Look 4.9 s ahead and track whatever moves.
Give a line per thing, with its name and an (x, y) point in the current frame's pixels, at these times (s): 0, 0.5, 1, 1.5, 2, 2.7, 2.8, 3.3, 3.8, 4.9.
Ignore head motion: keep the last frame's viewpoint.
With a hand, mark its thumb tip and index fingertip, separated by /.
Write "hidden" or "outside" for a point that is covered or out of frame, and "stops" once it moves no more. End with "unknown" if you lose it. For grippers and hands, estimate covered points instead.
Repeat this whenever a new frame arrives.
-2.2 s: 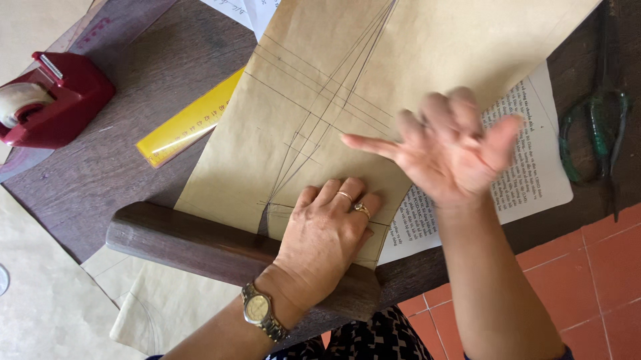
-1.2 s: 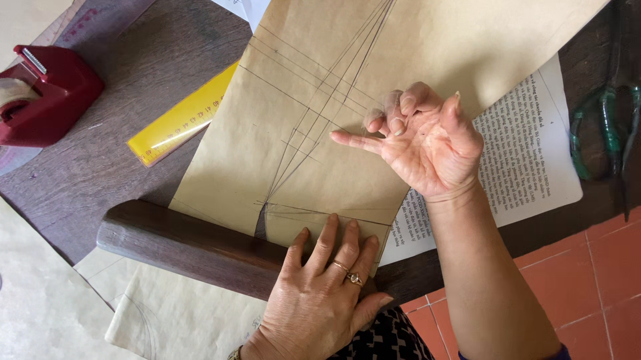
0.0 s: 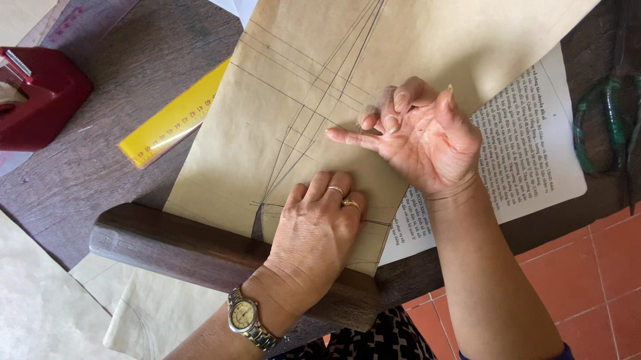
long brown paper sewing pattern: (361, 68) (359, 70) (360, 69) (362, 62) (354, 60) (364, 64) (364, 63) (375, 30) (369, 32) outside
strip of clear tape: (373, 112) (371, 112) (372, 113) (373, 112) (367, 111) (368, 113) (369, 112) (378, 131) (350, 236) (426, 281)
left hand: (349, 213)/(353, 204) (354, 214)/(353, 210) (351, 212)/(351, 207) (355, 265)/(334, 237) (333, 291)/(290, 226) (400, 314)/(377, 229) (400, 315)/(376, 229) (397, 311)/(370, 233) (310, 340)/(325, 248) (320, 260)/(318, 237)
right hand: (444, 95)/(403, 106) (441, 97)/(402, 108) (443, 97)/(402, 108) (441, 97)/(403, 107) (440, 95)/(397, 109) (438, 95)/(399, 108) (438, 96)/(398, 110) (463, 122)/(412, 126) (427, 232)/(370, 233) (562, 240)/(490, 286)

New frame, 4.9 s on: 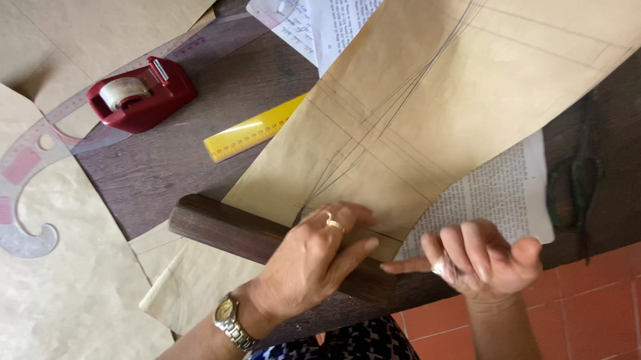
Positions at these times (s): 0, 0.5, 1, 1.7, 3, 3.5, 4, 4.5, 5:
strip of clear tape: (444, 267) (469, 288) (464, 289) (363, 215) (343, 222) stops
left hand: (373, 243)/(368, 230) (426, 265)/(436, 277) (426, 269)/(415, 287) (317, 204)/(311, 206) (308, 211)/(300, 211) (308, 211)/(300, 211) (309, 211)/(300, 210) (310, 211)/(299, 211) (305, 201)/(296, 195)
right hand: (532, 242)/(486, 274) (593, 271)/(531, 310) (581, 267)/(519, 303) (413, 238)/(407, 226) (379, 238)/(387, 220) (378, 237)/(387, 221) (378, 236)/(388, 222) (378, 235)/(386, 222) (380, 233)/(401, 233)

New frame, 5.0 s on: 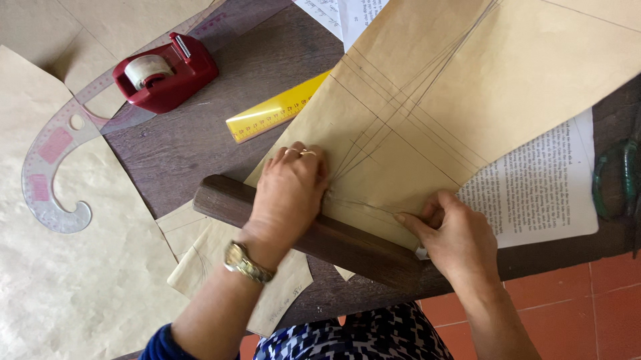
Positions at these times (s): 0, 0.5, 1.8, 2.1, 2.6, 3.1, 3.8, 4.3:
strip of clear tape: (365, 205) (366, 203) (346, 200) stops
strip of clear tape: hidden hidden hidden (170, 62) (164, 60) (194, 46) (273, 92) (407, 201)
left hand: (325, 183)/(317, 176) (335, 193)/(308, 173) (187, 96)/(156, 57) (192, 96)/(161, 54) (187, 105)/(160, 60) (184, 102)/(157, 59) (223, 97)/(195, 62) (396, 197)/(387, 192)
right hand: (404, 217)/(426, 218) (399, 216)/(423, 230) (164, 52)/(170, 55) (169, 60)/(180, 57) (159, 59)/(175, 61) (204, 42)/(211, 41) (282, 93)/(269, 73) (417, 199)/(405, 186)

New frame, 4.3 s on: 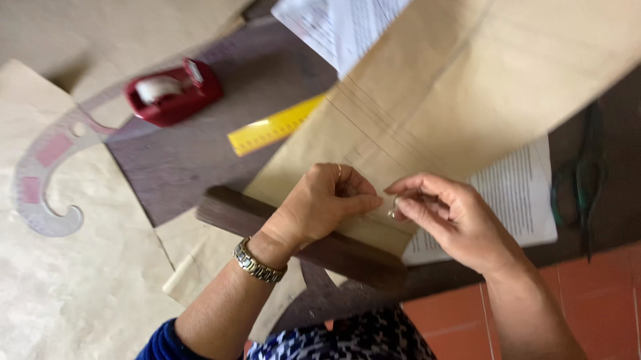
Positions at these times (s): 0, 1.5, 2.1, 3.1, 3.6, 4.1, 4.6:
strip of clear tape: (390, 208) (405, 246) (410, 232) (400, 228) stops
left hand: (380, 204)/(372, 200) (398, 240)/(392, 238) (397, 228)/(398, 224) (386, 224)/(382, 212) (388, 225)/(382, 215) (382, 221)/(380, 217) (385, 228)/(383, 192)
right hand: (398, 205)/(388, 195) (413, 253)/(415, 261) (419, 236)/(419, 247) (410, 237)/(415, 247) (409, 236)/(414, 246) (408, 236)/(414, 245) (410, 232)/(424, 247)

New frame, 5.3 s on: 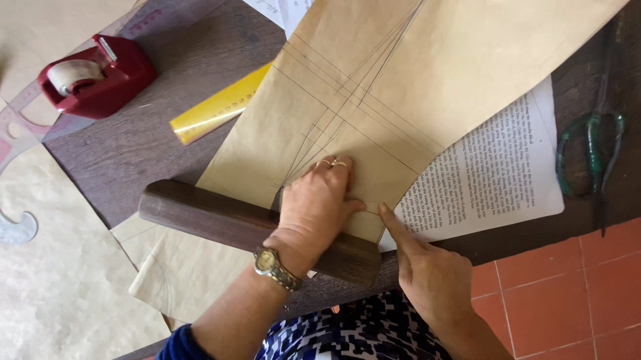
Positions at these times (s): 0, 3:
long brown paper sewing pattern: (401, 68) outside
left hand: (365, 209)/(343, 185) (206, 166)/(205, 145)

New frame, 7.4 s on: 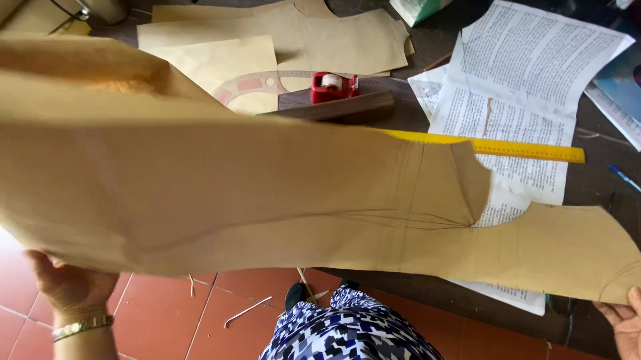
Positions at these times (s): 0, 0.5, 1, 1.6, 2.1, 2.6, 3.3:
long brown paper sewing pattern: (240, 190) (233, 128) (208, 191) (235, 181) (215, 193) (230, 198) (252, 207)
dark wooden block weight: (320, 110) (320, 110) (320, 110) (320, 110) (320, 110) (327, 112) (338, 109)
left hand: (29, 253)/(64, 200) outside (8, 204)/outside (71, 187)/(67, 192) (74, 222)/(42, 210) (303, 133)/(305, 107) (282, 165)/(287, 145)
right hand: (630, 288)/(629, 273) (632, 302)/(617, 301) (588, 288)/(586, 290) (553, 291)/(552, 296) (536, 300)/(530, 303) unknown

